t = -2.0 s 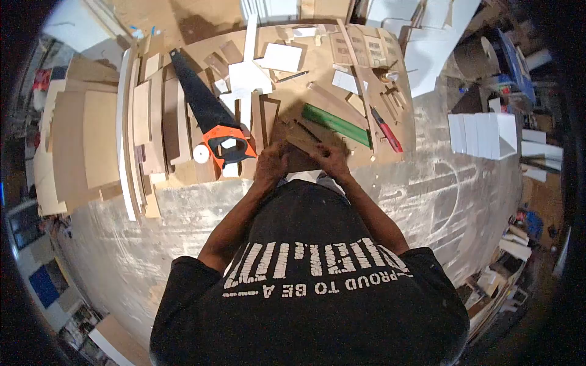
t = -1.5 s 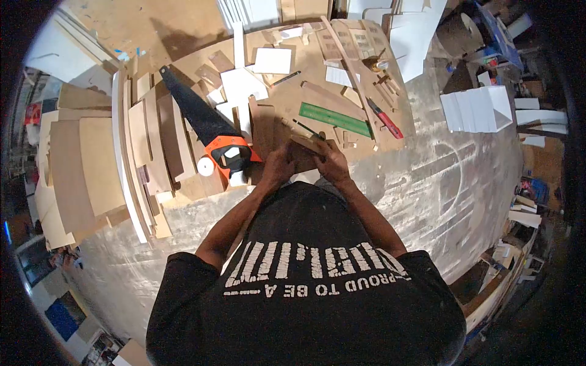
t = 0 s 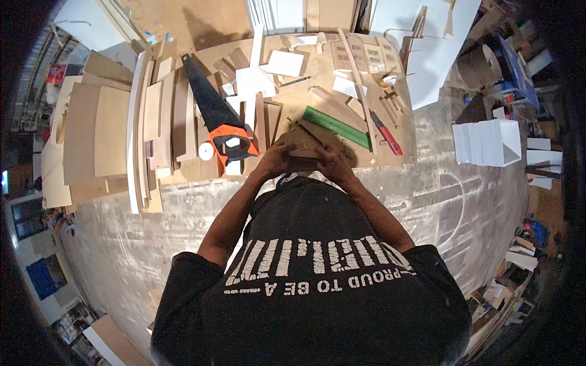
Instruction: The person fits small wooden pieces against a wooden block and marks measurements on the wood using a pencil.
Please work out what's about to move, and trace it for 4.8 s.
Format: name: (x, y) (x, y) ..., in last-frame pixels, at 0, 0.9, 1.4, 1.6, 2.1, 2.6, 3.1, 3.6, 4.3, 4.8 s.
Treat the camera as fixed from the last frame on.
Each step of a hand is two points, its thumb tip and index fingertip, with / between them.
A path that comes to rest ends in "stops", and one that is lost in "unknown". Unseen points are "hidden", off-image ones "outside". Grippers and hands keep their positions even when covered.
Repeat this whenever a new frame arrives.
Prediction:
left hand: (297, 166)/(294, 146) (291, 153)/(283, 156) (289, 154)/(283, 158) (290, 153)/(283, 157) (290, 152)/(283, 153) (289, 153)/(284, 158) (289, 151)/(283, 156) (291, 150)/(286, 151) (294, 151)/(284, 150) (287, 150)/(282, 150)
right hand: (320, 163)/(317, 148) (326, 161)/(331, 152) (325, 161)/(328, 158) (326, 162)/(329, 159) (337, 156)/(341, 148) (340, 151)/(340, 133) (328, 165)/(330, 146) stops

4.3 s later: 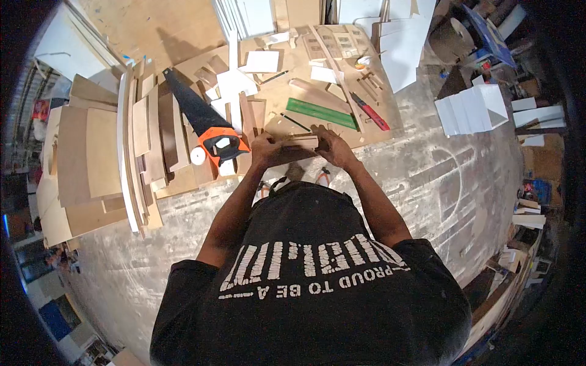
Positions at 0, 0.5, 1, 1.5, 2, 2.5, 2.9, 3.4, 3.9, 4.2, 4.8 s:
long thin wooden strip: (340, 77) (340, 77) (340, 77) (340, 77) (340, 77) (340, 77) (336, 72) (356, 101) (197, 114) (172, 134) (172, 121)
left hand: (283, 142)/(273, 143) (277, 140)/(272, 143) (283, 162)/(288, 151) (286, 160)/(293, 146) (285, 158)/(293, 146) (278, 150)/(280, 142) (248, 140)/(245, 152) (278, 145)/(276, 149) (220, 134)/(225, 135) (178, 146)/(173, 147) (181, 146)/(179, 144)
right hand: (318, 151)/(314, 129) (317, 145)/(313, 126) (328, 133)/(333, 130) (312, 147)/(317, 141) (311, 142)/(316, 140) (321, 140)/(327, 138) (357, 120)/(361, 116) (372, 117)/(372, 116) (262, 167)/(260, 163) (228, 160)/(221, 147) (223, 161)/(215, 151)

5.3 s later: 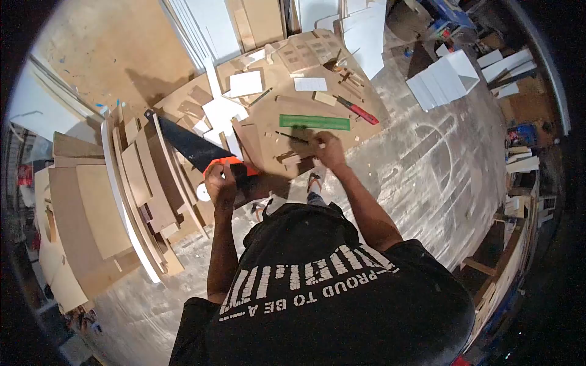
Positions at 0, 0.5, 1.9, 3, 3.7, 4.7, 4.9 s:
brown wooden slat: (244, 143) (246, 139) (227, 138) stops
short wooden stick: hidden (329, 90) (347, 131) (315, 150) stops
left hand: (226, 164)/(226, 169) (267, 156)/(265, 158) (239, 143)/(232, 148) (281, 166)/(277, 165) stops
right hand: (314, 144)/(315, 137) (334, 101)/(332, 95) (346, 135)/(349, 128) (323, 159)/(324, 141) (319, 164)/(317, 136) (324, 160)/(323, 139) (331, 150)/(328, 131)

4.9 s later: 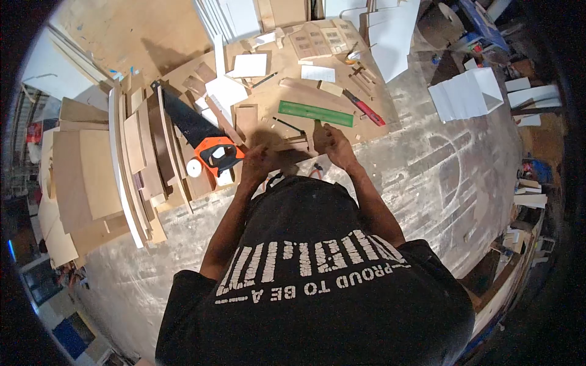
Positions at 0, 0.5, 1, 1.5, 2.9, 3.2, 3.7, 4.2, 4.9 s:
left hand: (274, 156)/(270, 152) (257, 159)/(255, 157) (265, 167)/(263, 167) (267, 180)/(264, 181) (248, 141)/(246, 142) (257, 107)/(253, 112) (258, 150)/(257, 152) (272, 161)/(269, 148) (293, 156)/(285, 142)
right hand: (327, 145)/(327, 125) (364, 115)/(367, 101) (367, 99)/(377, 82) (358, 89)/(365, 64) (298, 76)/(308, 49) (367, 116)/(377, 101) (332, 151)/(331, 136) (316, 159)/(311, 133) (308, 155)/(301, 125)

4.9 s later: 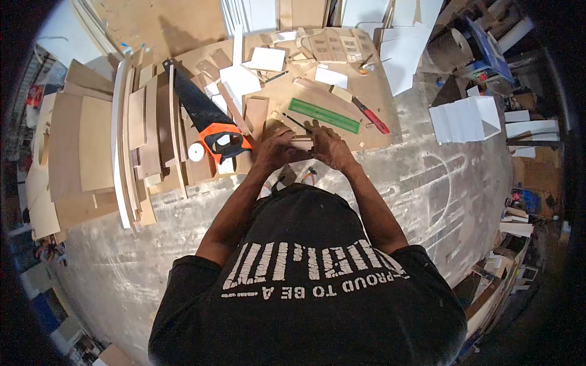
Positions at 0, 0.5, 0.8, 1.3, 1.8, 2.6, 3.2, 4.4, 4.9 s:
left hand: (300, 153)/(294, 138) (305, 155)/(297, 143) (299, 153)/(296, 143) (289, 146)/(287, 137) (280, 148)/(278, 147) (284, 157)/(281, 145) (289, 155)/(284, 140) (284, 151)/(283, 142) (288, 154)/(284, 139)
right hand: (314, 153)/(312, 124) (314, 155)/(311, 126) (316, 156)/(313, 125) (327, 146)/(329, 126) (317, 149)/(312, 135) (317, 153)/(310, 134) (317, 150)/(309, 132) (333, 136)/(336, 130) (317, 154)/(315, 132)

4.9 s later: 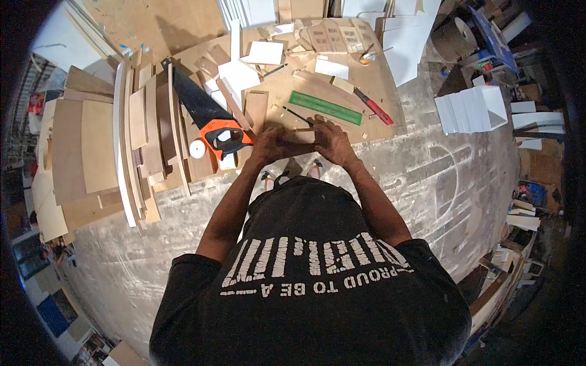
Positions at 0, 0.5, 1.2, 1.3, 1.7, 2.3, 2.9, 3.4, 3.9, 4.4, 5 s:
light wooden block: (298, 137) (302, 137) (305, 139) (302, 138) (303, 139) (310, 139) (309, 137) (308, 137) (308, 136) (309, 137) (301, 138)
left hand: (289, 148)/(284, 133) (286, 144)/(289, 129) (286, 141)/(292, 136) (285, 141)/(292, 136) (287, 144)/(292, 134) (314, 152)/(305, 137) (312, 150)/(305, 136) (310, 149)/(304, 136) (310, 149)/(303, 137) (309, 149)/(304, 136) (270, 131)/(269, 129)
right hand: (319, 147)/(316, 125) (320, 147)/(319, 122) (328, 145)/(328, 121) (325, 149)/(322, 122) (320, 150)/(318, 122) (323, 148)/(322, 127) (329, 143)/(330, 130) (320, 147)/(323, 130) (318, 145)/(317, 122) (319, 147)/(316, 122) (332, 144)/(332, 124)

